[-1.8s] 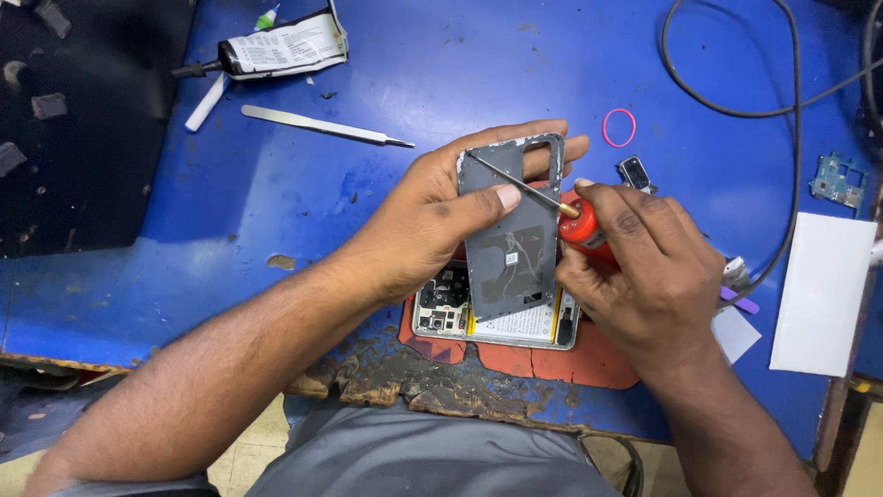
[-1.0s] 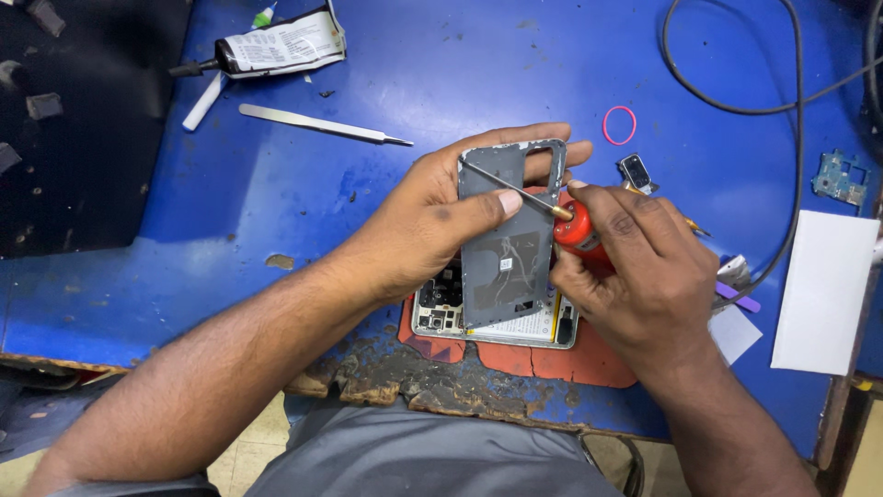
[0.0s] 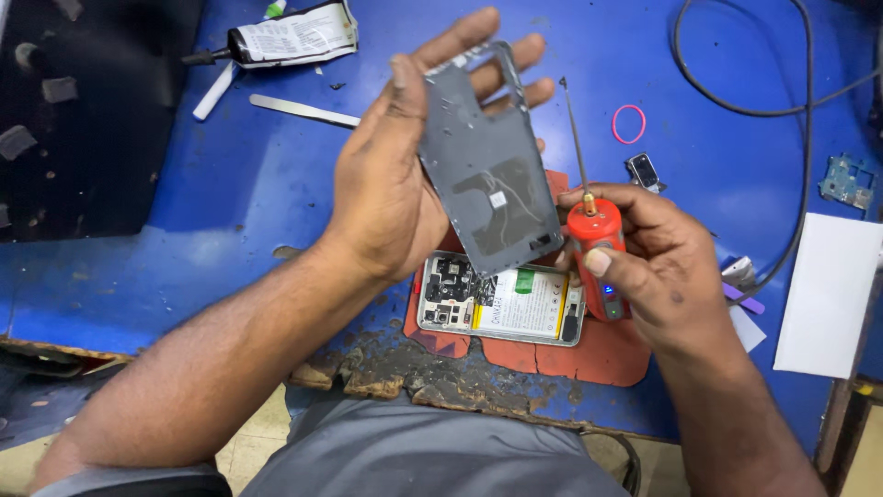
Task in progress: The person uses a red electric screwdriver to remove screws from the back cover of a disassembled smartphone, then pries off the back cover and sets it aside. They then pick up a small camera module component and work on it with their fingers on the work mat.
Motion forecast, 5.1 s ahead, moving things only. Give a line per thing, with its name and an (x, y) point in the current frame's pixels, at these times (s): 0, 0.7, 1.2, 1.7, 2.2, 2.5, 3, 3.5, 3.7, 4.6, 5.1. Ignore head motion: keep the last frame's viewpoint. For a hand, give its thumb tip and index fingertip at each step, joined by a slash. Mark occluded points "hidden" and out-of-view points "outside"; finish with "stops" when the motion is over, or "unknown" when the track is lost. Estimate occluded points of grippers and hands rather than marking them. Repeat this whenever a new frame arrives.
gray phone back cover: (486, 160) (447, 83) (411, 54) (405, 54) (402, 52) (403, 54) (408, 57) (406, 56) (405, 55) (392, 49) (391, 49)
red electric screwdriver: (599, 246) (633, 212) (621, 213) (616, 214) (601, 224) (614, 214) (614, 219) (595, 229) (591, 230) (574, 232) (585, 228)
left hand: (392, 56)/(487, 21) (502, 134)/(538, 142) (459, 98)/(487, 120) (457, 99)/(475, 140) (454, 92)/(477, 121) (457, 97)/(482, 121) (460, 97)/(484, 123) (459, 96)/(481, 132) (458, 95)/(482, 133) (449, 81)/(492, 64) (462, 97)/(491, 24)
right hand: (592, 255)/(577, 200) (605, 238)/(613, 185) (609, 221)/(624, 167) (607, 224)/(613, 176) (590, 227)/(598, 184) (606, 219)/(616, 169) (604, 224)/(609, 180) (582, 232)/(591, 187) (577, 236)/(587, 188) (564, 241)/(572, 189) (573, 237)/(582, 187)

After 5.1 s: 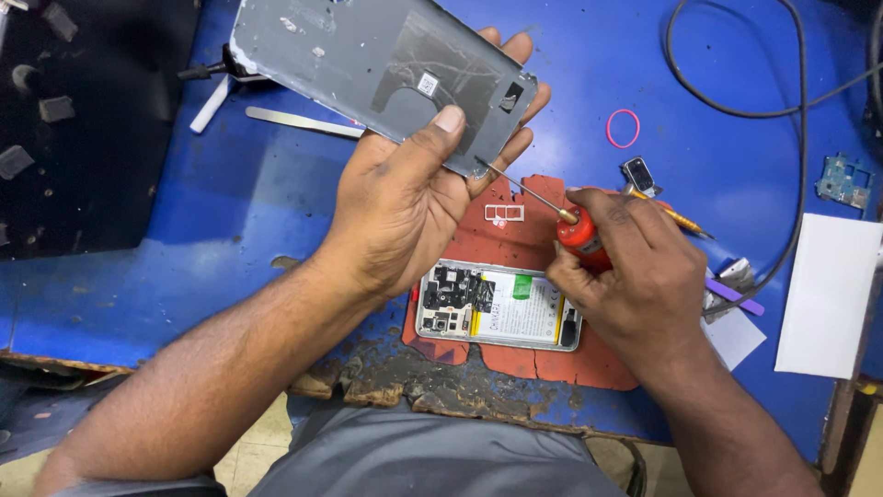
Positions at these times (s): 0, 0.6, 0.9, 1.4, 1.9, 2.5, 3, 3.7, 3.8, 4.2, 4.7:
gray phone back cover: (385, 64) (383, 60) (382, 59) (384, 60) (400, 65) (434, 94) (447, 111) (493, 112) (516, 144) (517, 226) (496, 240)
red electric screwdriver: (582, 236) (575, 240) (579, 238) (578, 242) (576, 239) (590, 225) (584, 226) (671, 193) (662, 202) (689, 207) (678, 210)
left hand: (456, 110)/(484, 36) (455, 103)/(484, 34) (454, 100)/(484, 30) (454, 101)/(484, 30) (466, 116)/(498, 44) (479, 177)/(510, 72) (493, 189)/(523, 108) (488, 133)/(539, 132) (500, 149)/(534, 187) (515, 213)/(509, 278) (506, 215)/(516, 256)
right hand: (571, 245)/(579, 195) (565, 246)/(574, 197) (568, 245)/(577, 195) (567, 248)/(572, 202) (562, 249)/(572, 198) (574, 237)/(594, 181) (561, 239)/(585, 185) (640, 207)/(664, 154) (645, 217)/(659, 168) (646, 221)/(677, 183) (635, 221)/(667, 183)

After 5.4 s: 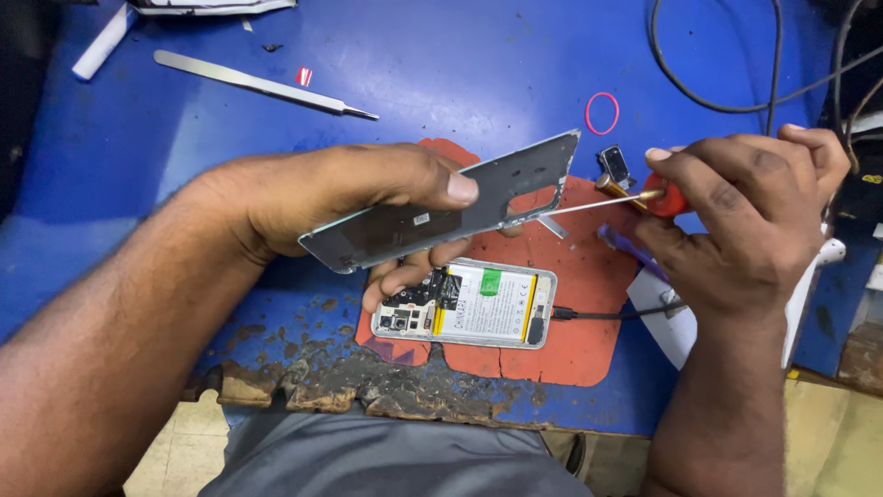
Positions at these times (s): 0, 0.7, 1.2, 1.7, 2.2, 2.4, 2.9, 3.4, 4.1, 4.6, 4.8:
gray phone back cover: (450, 207) (448, 216) (450, 220) (450, 219) (450, 211) (451, 211) (451, 206) (480, 145) (486, 166) (486, 165) (490, 179)
red electric screwdriver: (666, 197) (633, 207) (639, 206) (640, 207) (642, 204) (640, 206) (635, 205) (702, 182) (625, 203) stops
left hand: (460, 189)/(442, 262) (469, 196)/(437, 267) (467, 201)/(436, 268) (474, 198)/(444, 269) (474, 193)/(440, 264) (469, 194)/(441, 256) (461, 189)/(447, 254) (457, 132)/(560, 81) (484, 163)/(542, 109) (480, 166)/(543, 103) (491, 185)/(548, 102)
right hand: (636, 205)/(657, 170) (616, 210)/(626, 183) (623, 214)/(631, 184) (623, 208)/(632, 184) (631, 203)/(640, 181) (626, 210)/(638, 183) (615, 218)/(626, 176) (673, 195)/(716, 133) (608, 208)/(636, 150) (598, 217)/(625, 158) (603, 209)/(635, 151)

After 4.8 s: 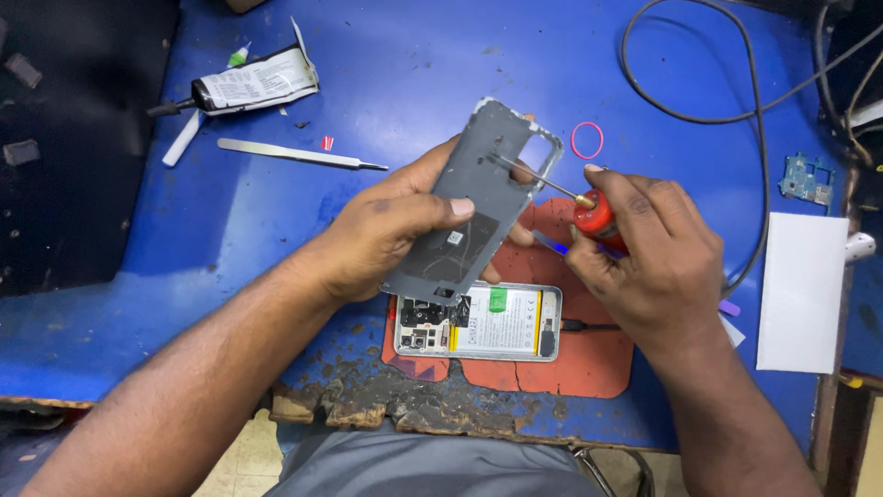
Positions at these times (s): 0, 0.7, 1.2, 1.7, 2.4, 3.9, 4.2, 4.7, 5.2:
gray phone back cover: (472, 206) (473, 218) (473, 217) (471, 214) (477, 232) (473, 231) (454, 185) (461, 194) (460, 194)
red electric screwdriver: (597, 218) (600, 222) (596, 226) (590, 228) (595, 223) (619, 215) (614, 217) (567, 231) (570, 233)
left hand: (467, 210)/(516, 139) (470, 224)/(521, 140) (470, 222)/(522, 139) (465, 222)/(517, 140) (474, 246)/(524, 125) (472, 205)/(523, 136) (410, 117)/(504, 115) (412, 127)/(499, 131) (418, 129)/(506, 131)
right hand: (585, 222)/(598, 170) (586, 225)/(597, 174) (585, 234)/(592, 182) (578, 237)/(586, 183) (584, 229)/(595, 176) (601, 223)/(618, 170) (593, 220)/(616, 162) (557, 244)/(561, 184) (562, 244)/(566, 187)

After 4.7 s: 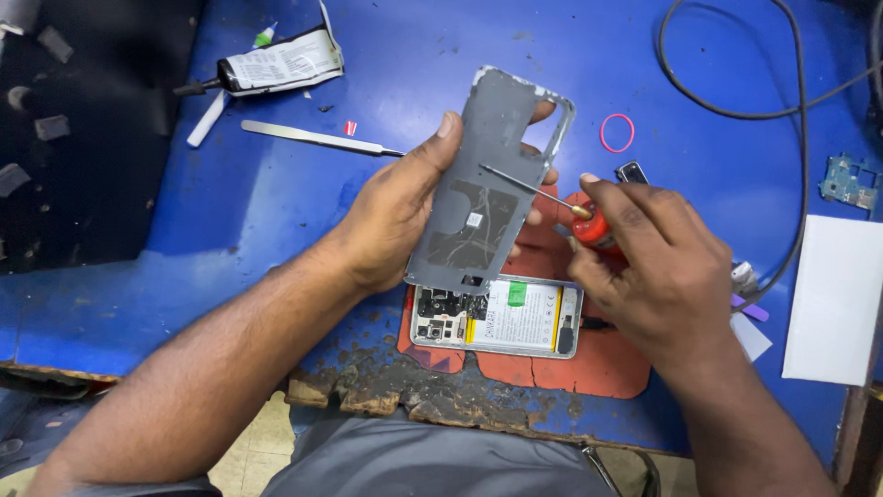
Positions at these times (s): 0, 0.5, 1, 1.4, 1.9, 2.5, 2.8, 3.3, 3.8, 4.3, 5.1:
gray phone back cover: (487, 185) (487, 185) (481, 164) (525, 148) (535, 137) (536, 138) (538, 139) (540, 141) stops
red electric screwdriver: (595, 228) (597, 230) (627, 220) (611, 249) (573, 248) (572, 248) (575, 250) (576, 254) (580, 245) (576, 250) (557, 268)
left hand: (441, 115)/(529, 121) (448, 117)/(536, 121) (427, 117)/(515, 93) (517, 231)/(500, 83) (527, 222)/(480, 86) (528, 227)/(480, 90) (530, 227)/(480, 90) (529, 227)/(480, 89) (530, 235)/(485, 98) (529, 238)/(489, 103) (531, 246)/(497, 87)
right hand: (582, 241)/(591, 179) (588, 240)/(596, 182) (600, 224)/(627, 165) (584, 257)/(619, 183) (555, 260)/(583, 184) (557, 260)/(579, 188) (562, 262)/(580, 189) (563, 264)/(581, 191) (563, 260)/(588, 188) (562, 263)/(580, 195) (539, 288)/(551, 214)

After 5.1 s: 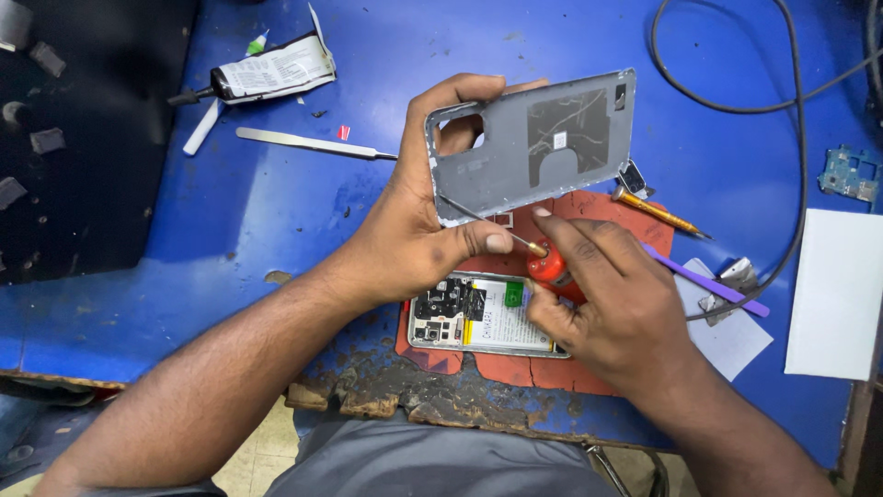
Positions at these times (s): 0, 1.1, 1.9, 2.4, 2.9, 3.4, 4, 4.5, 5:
gray phone back cover: (533, 148) (520, 205) (518, 215) (519, 219) (521, 212) (500, 195) (492, 216) stops
red electric screwdriver: (552, 268) (595, 229) (598, 233) (585, 236) (590, 232) (620, 244) (617, 272) (626, 267) (614, 267)
left hand: (522, 248)/(485, 90) (478, 186)/(516, 112) (483, 199)/(520, 129) (486, 203)/(525, 135) (480, 199)/(517, 122) (443, 168)/(474, 98) (463, 157)/(465, 160) (465, 156)/(471, 162) (450, 159)/(449, 158)
right hand: (534, 289)/(544, 214) (580, 246)/(602, 165) (580, 245)/(606, 167) (571, 254)/(586, 174) (576, 250)/(592, 171) (599, 264)/(591, 216) (590, 290)/(587, 226) (598, 281)/(600, 225) (585, 281)/(590, 221)

